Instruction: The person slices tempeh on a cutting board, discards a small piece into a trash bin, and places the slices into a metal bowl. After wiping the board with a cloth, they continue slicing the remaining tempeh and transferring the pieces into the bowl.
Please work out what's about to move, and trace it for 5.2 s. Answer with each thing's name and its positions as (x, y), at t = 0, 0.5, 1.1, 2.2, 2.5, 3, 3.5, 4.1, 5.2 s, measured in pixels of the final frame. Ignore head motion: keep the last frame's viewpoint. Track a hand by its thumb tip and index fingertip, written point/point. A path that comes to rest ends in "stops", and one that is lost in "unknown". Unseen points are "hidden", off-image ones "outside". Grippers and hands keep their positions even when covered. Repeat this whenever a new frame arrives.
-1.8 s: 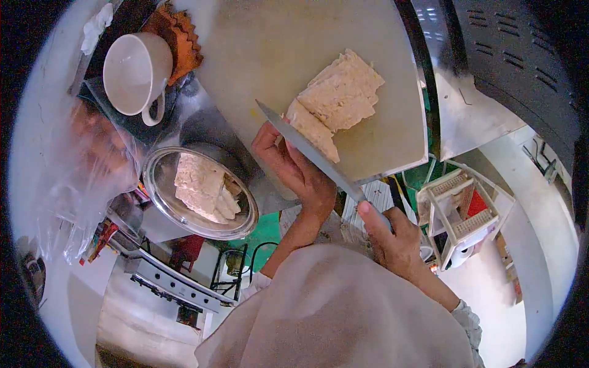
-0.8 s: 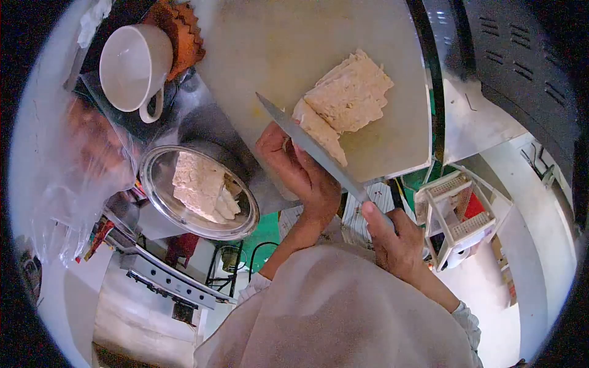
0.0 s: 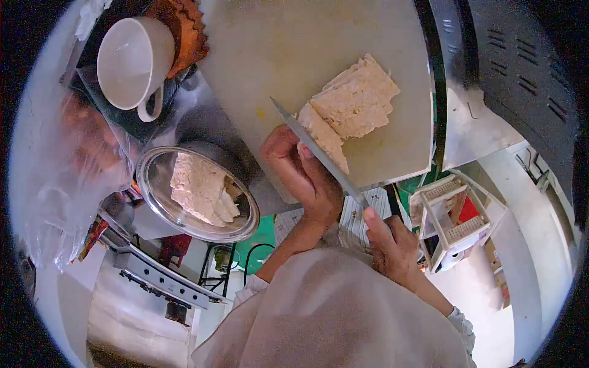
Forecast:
large kitchen knife: (328, 163) (326, 159) (322, 151) (318, 130) (322, 125) (341, 156) (332, 150) (332, 174) (318, 180)
small block of tempeh: (318, 141) (318, 141) (319, 142) (317, 144) (318, 144) (309, 147) (299, 154) (306, 155) (306, 155)
left hand: (304, 145)/(295, 130) (307, 144)/(295, 129) (305, 142)/(294, 128) (301, 145)/(294, 130) (297, 143)/(289, 129) (303, 138)/(284, 129) (299, 145)/(283, 134) (291, 156)/(278, 136) (285, 161)/(280, 141)
right hand: (367, 235)/(359, 212) (361, 233)/(357, 206) (356, 224)/(351, 193) (356, 191)/(348, 160) (359, 184)/(350, 153) (369, 208)/(368, 179) (361, 207)/(359, 180) (360, 230)/(358, 205) (356, 247)/(345, 225)

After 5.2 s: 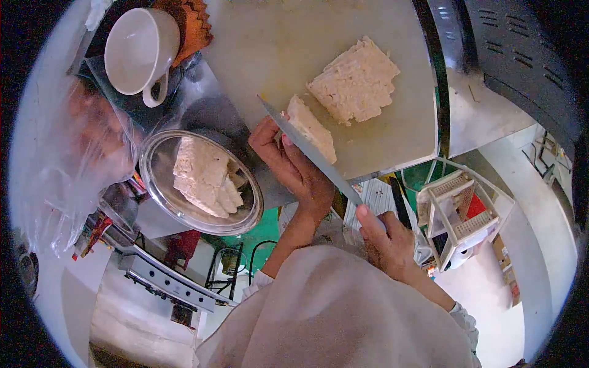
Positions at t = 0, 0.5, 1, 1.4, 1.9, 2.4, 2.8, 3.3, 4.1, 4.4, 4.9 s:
large kitchen knife: (322, 164) (318, 156) (305, 139) (322, 159) (319, 157) (316, 149) (314, 146) (313, 142) (309, 132) (315, 142) (309, 133)
right hand: (363, 235)/(351, 208) (360, 230)/(348, 199) (351, 213)/(339, 179) (359, 231)/(349, 201) (356, 229)/(346, 198) (352, 226)/(342, 192) (350, 222)/(341, 188) (346, 219)/(339, 182) (345, 204)/(340, 172) (348, 215)/(340, 182) (348, 203)/(339, 173)

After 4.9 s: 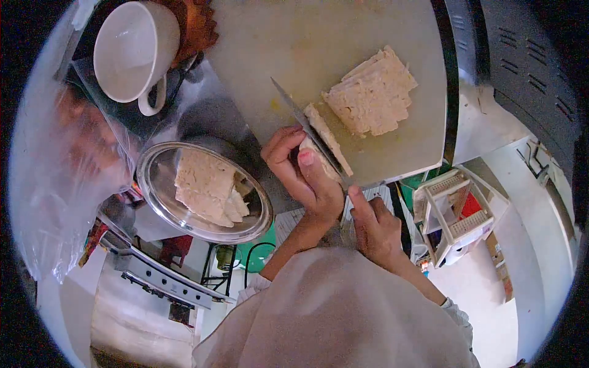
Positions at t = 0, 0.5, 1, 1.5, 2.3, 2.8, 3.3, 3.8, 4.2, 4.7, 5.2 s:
large kitchen knife: (320, 143) (319, 139) (316, 131) (309, 129) (320, 139) (342, 166) (407, 148) (414, 152) (469, 226) (497, 258) (520, 244)
small block of tempeh: (319, 155) (321, 158) (319, 155) (314, 156) (298, 159) (300, 175) (318, 244) (324, 294) (337, 287) (377, 301) (349, 261)
left hand: (306, 153)/(296, 133) (308, 151)/(298, 131) (307, 151)/(297, 132) (294, 152)/(289, 134) (307, 158)/(267, 138) (301, 184)/(253, 149) (329, 240)/(255, 215) (313, 285)/(318, 316) (325, 277)/(313, 307) (376, 298)/(388, 333) (353, 275)/(367, 207)
right hand: (357, 213)/(352, 186) (356, 207)/(350, 179) (353, 200)/(348, 171) (348, 192)/(339, 162) (357, 187)/(357, 158) (371, 204)/(369, 175) (407, 196)/(420, 162) (414, 193)/(428, 164) (420, 265)/(419, 223) (422, 298)/(447, 242) (458, 285)/(458, 242)

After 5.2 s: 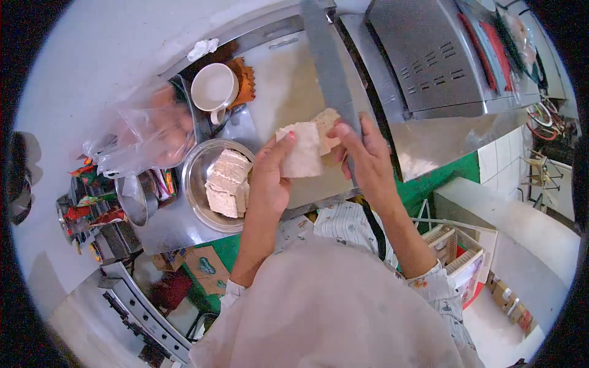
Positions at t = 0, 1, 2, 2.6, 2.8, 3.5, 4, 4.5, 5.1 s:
large kitchen knife: (341, 99) (335, 156) (331, 163) (347, 83) (331, 71) stops
small block of tempeh: (299, 150) (292, 131) (286, 130) (227, 175) (212, 201) (196, 187) (205, 179) stops
stack of overlapping tempeh slices: (324, 129) (324, 129) (324, 129) (324, 129) (324, 129) (324, 129) (324, 129) (322, 135) (310, 145)
left hand: (295, 135)/(304, 129) (284, 118)/(287, 108) (285, 121)/(281, 107) (224, 175)/(219, 164) (212, 199)/(202, 189) (197, 185)/(182, 170) (201, 177)/(194, 157) (301, 166)/(295, 153) (318, 159)/(300, 144)
right hand: (336, 130)/(336, 125) (346, 200)/(354, 164) (345, 206)/(350, 172) (360, 106)/(364, 90) (346, 91)/(345, 75) (322, 123)/(334, 102) (326, 109)/(341, 106) (329, 103)/(333, 112) (316, 127)/(311, 134)

